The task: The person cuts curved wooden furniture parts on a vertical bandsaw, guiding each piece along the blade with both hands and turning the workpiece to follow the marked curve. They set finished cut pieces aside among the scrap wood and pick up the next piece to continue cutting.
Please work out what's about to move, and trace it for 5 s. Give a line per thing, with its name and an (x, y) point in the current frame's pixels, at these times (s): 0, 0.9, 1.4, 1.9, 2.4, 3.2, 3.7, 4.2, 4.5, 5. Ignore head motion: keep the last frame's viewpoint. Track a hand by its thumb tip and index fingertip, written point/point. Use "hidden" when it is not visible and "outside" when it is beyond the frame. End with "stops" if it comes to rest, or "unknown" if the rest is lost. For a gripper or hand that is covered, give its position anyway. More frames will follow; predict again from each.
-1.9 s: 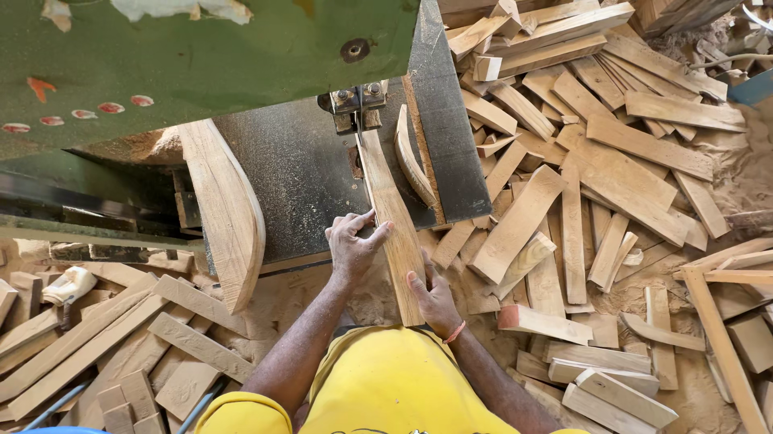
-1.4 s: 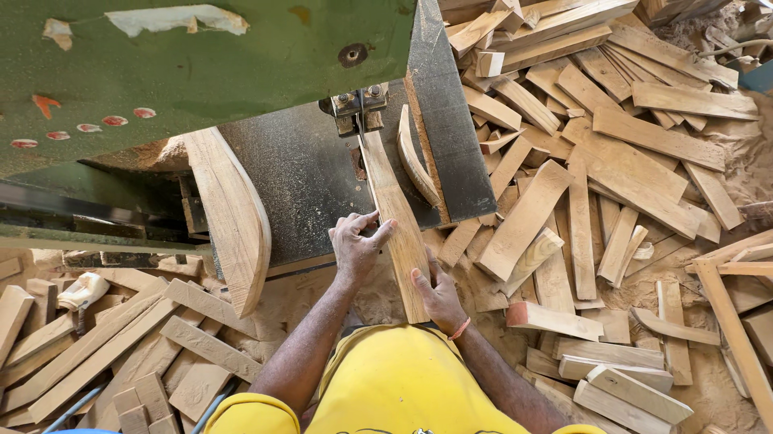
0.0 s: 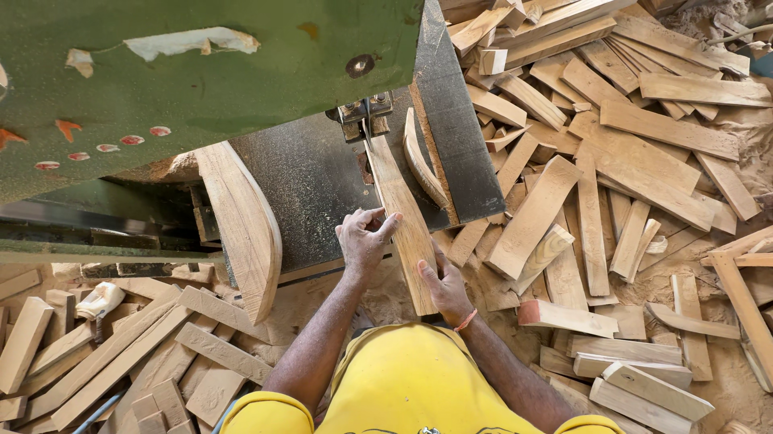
long curved wooden leg piece: (401, 215) (399, 208) (397, 201) (397, 198) (394, 193) (394, 191) (395, 182) (393, 180) (392, 177) (390, 174)
left hand: (401, 220)/(384, 216) (397, 211)/(382, 209) (395, 225)/(380, 214) (402, 236)/(384, 218) (398, 231)/(382, 217) (392, 224)/(379, 213) (398, 236)/(384, 212) (395, 230)/(379, 209) stops
right hand: (421, 264)/(427, 238) (416, 256)/(423, 230) (415, 252)/(420, 227) (414, 245)/(418, 222) (411, 242)/(414, 218) (386, 270)/(426, 225) (394, 278)/(429, 230) (391, 274)/(424, 223) (390, 270)/(423, 219) (387, 263)/(420, 214)

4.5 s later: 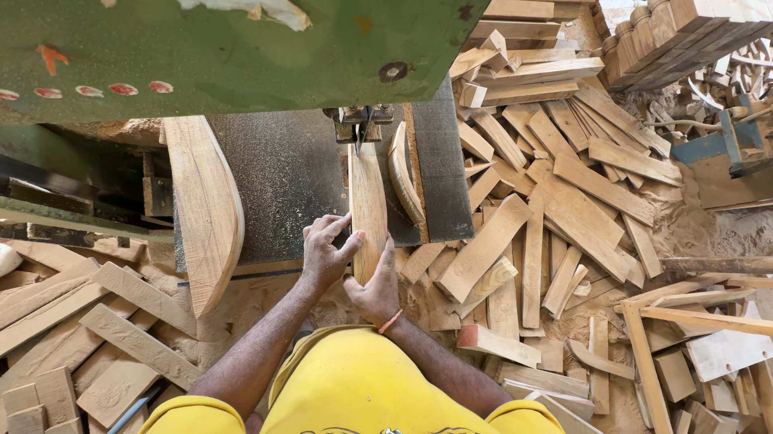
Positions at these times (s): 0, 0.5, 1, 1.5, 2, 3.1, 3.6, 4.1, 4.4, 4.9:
long curved wooden leg piece: (367, 187) (366, 183) (369, 180) (367, 176) (367, 172) (365, 170) (364, 167) stops
left hand: (361, 236)/(348, 215) (360, 240)/(347, 214) (356, 232)/(349, 212) (354, 229)/(349, 212) (343, 224)/(350, 213) stops
right hand: (351, 279)/(391, 233) (348, 272)/(389, 228) (350, 266)/(389, 221) (348, 261)/(390, 216) (349, 253)/(389, 210) (346, 241)/(387, 202) (342, 234)/(386, 196) (341, 230)/(387, 190) (345, 227)/(388, 188) (346, 226)/(385, 183)

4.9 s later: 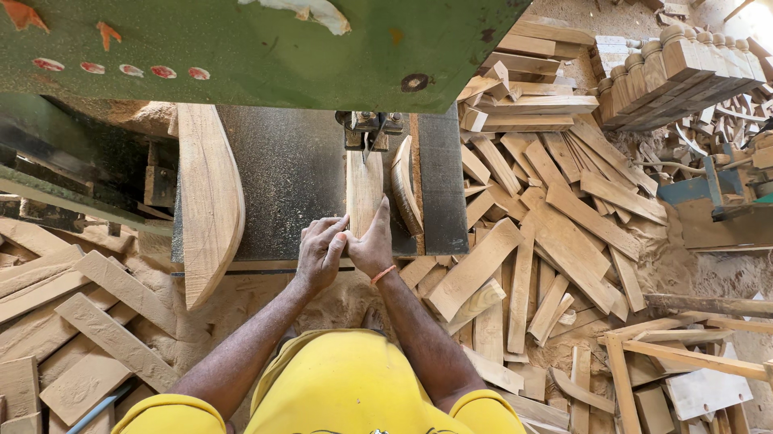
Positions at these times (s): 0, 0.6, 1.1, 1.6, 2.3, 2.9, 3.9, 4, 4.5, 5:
left hand: (341, 234)/(345, 216) (347, 236)/(347, 211) (348, 237)/(346, 209) (346, 239)/(343, 211) (342, 239)/(342, 216) (341, 239)/(341, 217) (350, 96)/(347, 95) (356, 96)/(350, 94) (355, 96)/(348, 96) (350, 99)/(342, 99)
right hand: (343, 232)/(385, 193) (343, 226)/(387, 188) (348, 224)/(388, 184) (349, 219)/(387, 179) (349, 214)/(383, 172) (349, 208)/(384, 167) (345, 197)/(384, 153) stops

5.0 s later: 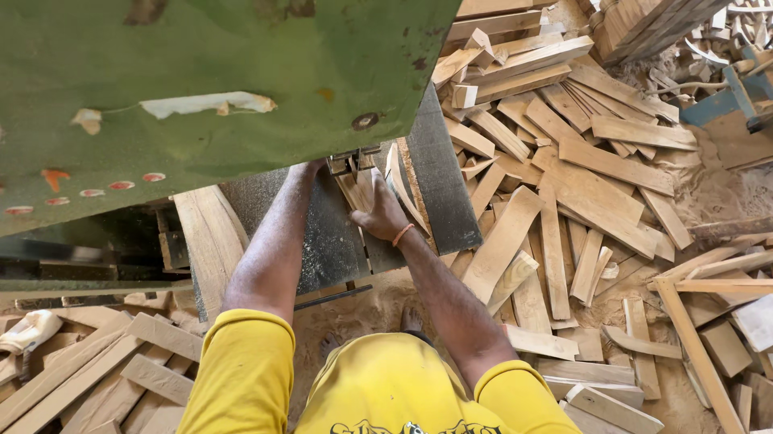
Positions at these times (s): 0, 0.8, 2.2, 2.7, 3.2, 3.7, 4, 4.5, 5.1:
long curved wooden leg piece: (359, 183) (356, 184) (360, 189) (358, 188) (355, 189) (353, 186) (353, 182) (373, 155) (380, 133)
short arched wooden offcut: (402, 189) (402, 189) (402, 189) (402, 189) (402, 189) (402, 189) (402, 189) (422, 162) (423, 146)
left hand: (332, 112)/(325, 114) (334, 114)/(326, 119) (320, 114)/(311, 125) (315, 114)/(305, 127) (313, 111)/(302, 126) (310, 108)/(299, 124) (304, 102)/(293, 120) (289, 117)/(282, 139) (336, 290)/(328, 276)
right hand: (349, 211)/(376, 158) (346, 207)/(358, 179) (369, 196)/(368, 180) (366, 190)/(365, 175) (362, 184)/(361, 170) (363, 175)/(360, 177) (360, 173)/(356, 165) (364, 154)/(356, 140) (374, 140)/(377, 132)

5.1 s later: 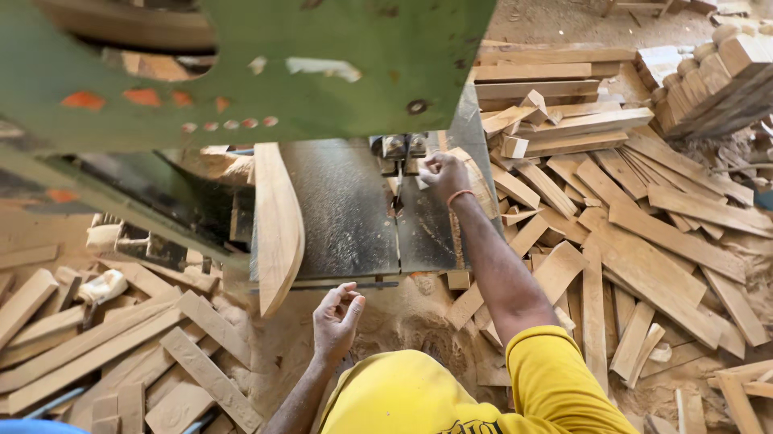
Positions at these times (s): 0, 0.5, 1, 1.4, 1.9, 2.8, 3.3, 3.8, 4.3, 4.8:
long curved wooden leg piece: (428, 164) (463, 236) (441, 268) (406, 376) outside hidden hidden hidden hidden hidden
wide curved wooden leg blank with pointed end: (277, 205) (277, 205) (277, 205) (277, 205) (277, 205) (277, 205) (285, 196) (347, 226) (454, 311) (462, 252)
left hand: (360, 300)/(355, 286) (376, 335)/(376, 320) (404, 364)/(404, 346) (380, 426)/(377, 404) (387, 388)/(386, 365) (331, 325)/(316, 322) (340, 294)/(313, 278) (375, 307)/(372, 297) (343, 269)/(346, 267) (356, 223)/(340, 197)
right hand: (421, 169)/(425, 163) (486, 315)/(510, 291) (478, 370)/(502, 356) outside outside (509, 433)/outside (373, 298)/(381, 274) (410, 324)/(438, 278) (528, 404)/(534, 362) (564, 277)/(562, 259)

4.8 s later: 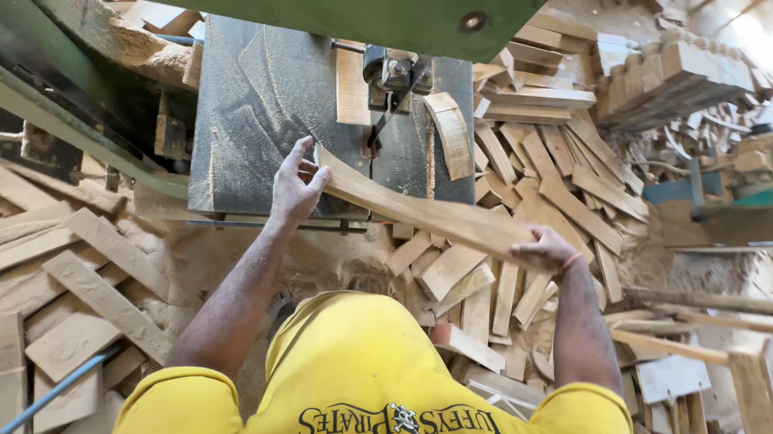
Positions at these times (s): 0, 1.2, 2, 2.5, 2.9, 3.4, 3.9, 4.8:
wide curved wooden leg blank with pointed end: (435, 217) (480, 151) (485, 146) (483, 145) (484, 142) (484, 141) (485, 139) (493, 133)
left hand: (326, 169)/(309, 136) (356, 139)/(350, 132) (355, 138)/(347, 133) (353, 137)/(347, 133) (354, 135)/(348, 129) (354, 130)/(348, 125) (352, 122)/(348, 119) (335, 86)/(333, 80)
right hand: (513, 248)/(511, 230) (409, 171)/(429, 148) (407, 169)/(428, 147) (408, 169)/(427, 147) (407, 168)/(428, 145) (407, 164)/(428, 142) (405, 159)/(425, 137) (410, 138)/(426, 120)

